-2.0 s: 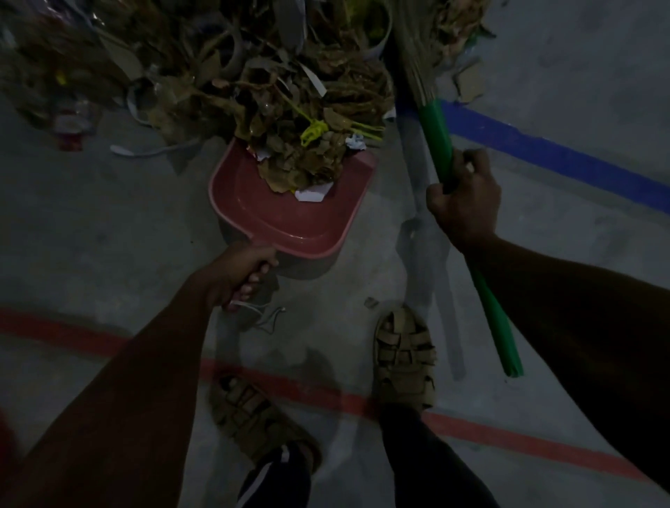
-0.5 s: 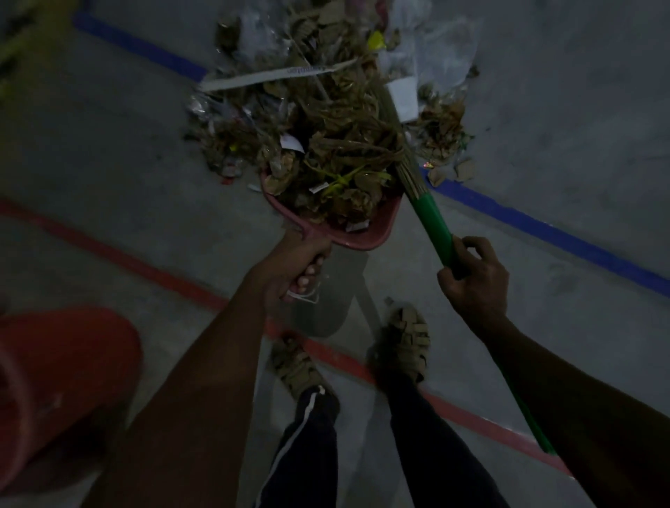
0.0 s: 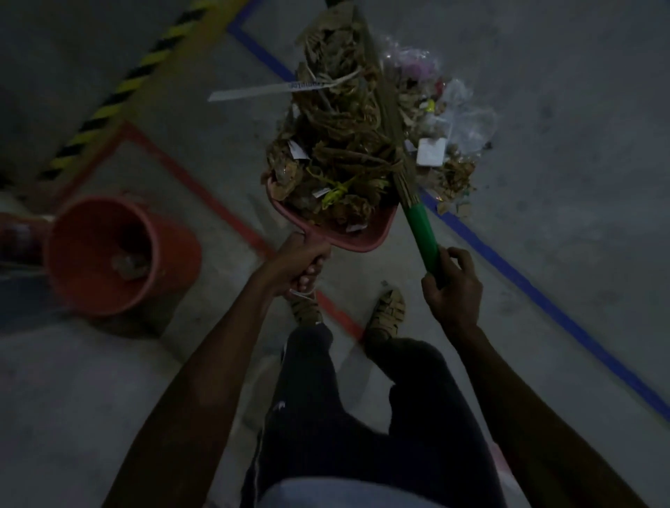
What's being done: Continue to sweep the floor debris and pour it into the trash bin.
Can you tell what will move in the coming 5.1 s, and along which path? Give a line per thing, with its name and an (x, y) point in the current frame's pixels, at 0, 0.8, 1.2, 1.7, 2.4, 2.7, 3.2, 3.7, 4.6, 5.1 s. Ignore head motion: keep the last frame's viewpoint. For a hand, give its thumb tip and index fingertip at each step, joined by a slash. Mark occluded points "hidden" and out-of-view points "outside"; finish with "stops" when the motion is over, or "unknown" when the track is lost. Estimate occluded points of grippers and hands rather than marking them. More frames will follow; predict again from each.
pink plastic dustpan: (335, 209) (81, 304) outside outside (3, 290) (3, 298) (2, 306) (5, 381) outside (153, 449)
grass broom with green handle: (414, 207) (204, 206) (61, 219) (3, 237) outside outside (21, 212) (46, 263) (185, 388) (188, 374)
bunch of brown paper scraps with yellow string: (333, 147) (146, 173) (101, 211) (89, 246) (133, 262) (127, 256) stops
left hand: (328, 254)/(317, 261) (131, 351)/(105, 383) (26, 347)/outside outside (43, 294)/(16, 306) (47, 300)/(18, 311) (44, 309)/(20, 322) (62, 379)/(48, 400) (177, 490)/outside (210, 453)/(207, 472)
right hand: (427, 275)/(436, 249) (290, 282)/(284, 233) (136, 273)/(142, 233) (58, 268)/(58, 240) (17, 248)/(26, 218) (34, 240)/(36, 210) (64, 252)/(71, 221) (101, 294)/(101, 258) (230, 394)/(225, 371) (202, 378)/(208, 364)

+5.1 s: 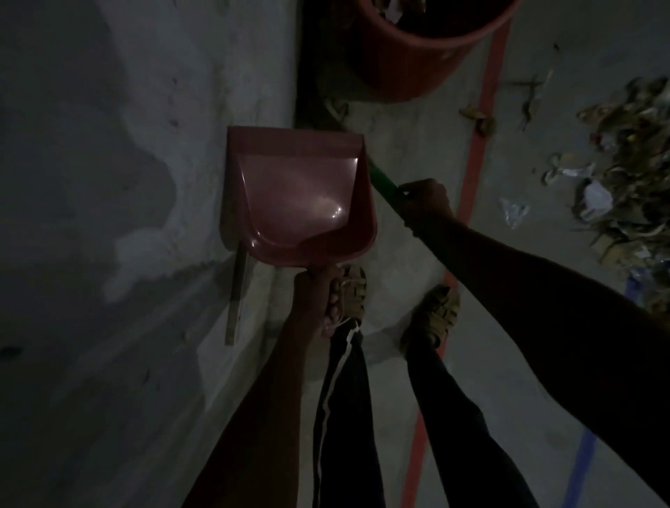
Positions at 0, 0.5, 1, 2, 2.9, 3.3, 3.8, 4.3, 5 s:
pink plastic dustpan: (301, 199) (328, 200) (416, 201) (509, 176) (554, 191) (568, 181) (598, 112) (604, 43) outside
grass broom with green handle: (377, 176) (418, 210) (535, 239) (587, 223) (582, 274) (653, 263) (635, 177) (619, 135) outside
left hand: (340, 274)/(332, 289) (360, 262)/(360, 275) (429, 269)/(430, 278) (499, 247)/(504, 253) (533, 258)/(536, 260) (544, 250)/(548, 254) (568, 182)/(573, 187) (565, 121)/(570, 117) (615, 150)/(622, 146)
right hand: (389, 198)/(397, 192) (431, 237)/(436, 231) (528, 283)/(536, 274) (577, 256)/(582, 252) (571, 313)/(581, 297) (623, 313)/(641, 294) (610, 226)/(620, 212) (602, 172)/(606, 165) (652, 265)/outside

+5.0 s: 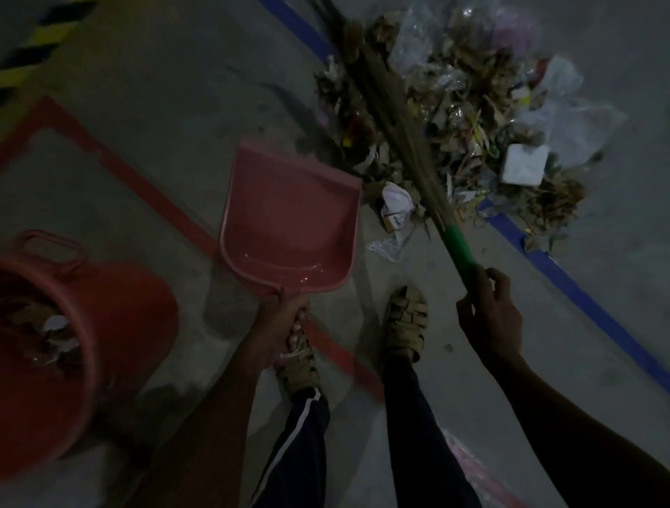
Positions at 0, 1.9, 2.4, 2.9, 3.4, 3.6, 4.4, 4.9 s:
pink plastic dustpan: (290, 222) (368, 255) (377, 219) (381, 213) stops
grass broom with green handle: (450, 230) (471, 198) (462, 205) (446, 224) (476, 215) (466, 225) (462, 223) (453, 236)
left hand: (307, 302)/(300, 316) (357, 301)/(353, 309) (364, 261)/(359, 261) (363, 253)/(359, 254) (360, 248)/(357, 247) (359, 241)/(354, 242) (359, 243)/(353, 244) (357, 247)/(353, 246)
right hand: (466, 300)/(475, 268) (471, 252)/(479, 222) (457, 257)/(468, 229) (447, 277)/(455, 246) (469, 266)/(485, 237) (459, 275)/(473, 249) (459, 274)/(471, 246) (456, 287)/(467, 260)

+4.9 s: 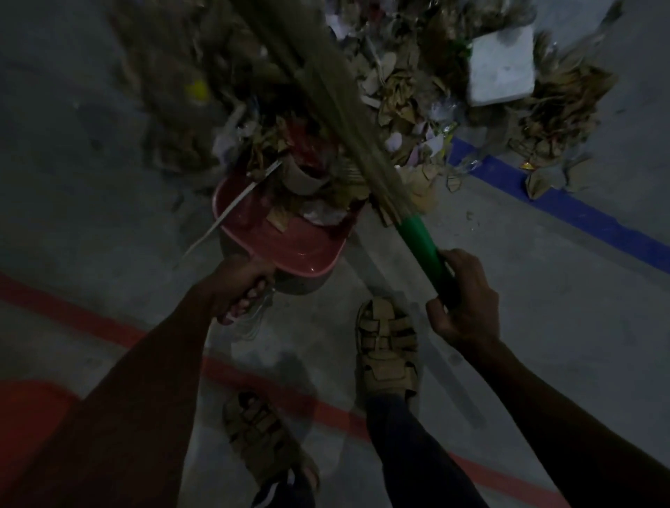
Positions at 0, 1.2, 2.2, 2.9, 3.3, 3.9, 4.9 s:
pink plastic dustpan: (285, 218) (280, 212) (180, 212) hidden hidden hidden hidden
grass broom with green handle: (408, 220) (409, 201) (383, 248) hidden hidden hidden hidden
bunch of paper scraps with white tape roll: (309, 168) (316, 161) (218, 133) hidden hidden hidden outside
left hand: (271, 279)/(257, 286) (270, 266)/(254, 275) (228, 314)/(202, 349) unknown
right hand: (432, 298)/(438, 252) (433, 274)/(436, 228) (442, 373)/(432, 293) unknown

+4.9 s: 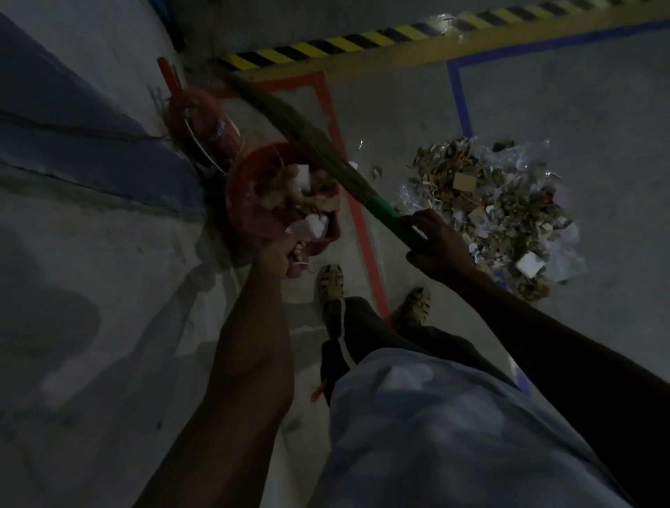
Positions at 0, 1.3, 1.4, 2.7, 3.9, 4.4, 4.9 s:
pink plastic dustpan: (287, 218) (342, 200) (341, 216) (369, 204) (399, 207) (426, 214) (421, 225)
grass broom with green handle: (371, 199) (438, 212) (429, 217) (435, 224) (462, 243) (481, 252) (493, 247)
left hand: (306, 243)/(295, 246) (371, 240)/(372, 250) (372, 250)/(376, 259) (390, 240)/(392, 245) (408, 247)/(408, 251) (421, 252)/(420, 256) (408, 253)/(409, 257)
right hand: (410, 255)/(402, 219) (456, 243)/(455, 225) (448, 245)/(447, 228) (437, 252)/(440, 240) (461, 272)/(466, 258) (474, 287)/(482, 272) (479, 276)/(492, 265)

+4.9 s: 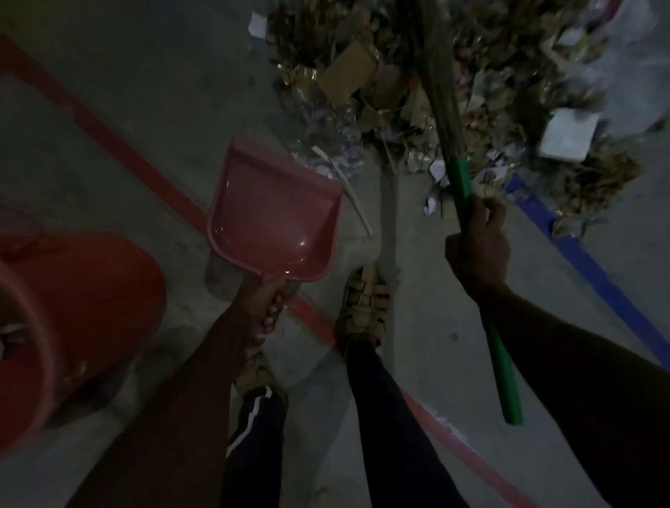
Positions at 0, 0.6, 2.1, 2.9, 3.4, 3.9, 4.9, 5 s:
pink plastic dustpan: (275, 215) (304, 225) (323, 183) (306, 172) (82, 209) hidden hidden hidden
grass broom with green handle: (456, 163) (437, 156) (401, 192) (389, 191) (310, 217) hidden hidden hidden
bunch of cardboard and plastic scraps: (349, 75) (349, 75) (307, 126) (286, 104) (55, 85) hidden hidden hidden
left hand: (285, 282)/(280, 297) (287, 276)/(276, 281) (289, 205)/(281, 205) (272, 203)/(257, 203) (86, 311)/(19, 349) unknown
right hand: (457, 240)/(475, 204) (440, 223)/(447, 188) (415, 247)/(420, 215) (404, 263)/(411, 224) (361, 368)/(367, 280) unknown

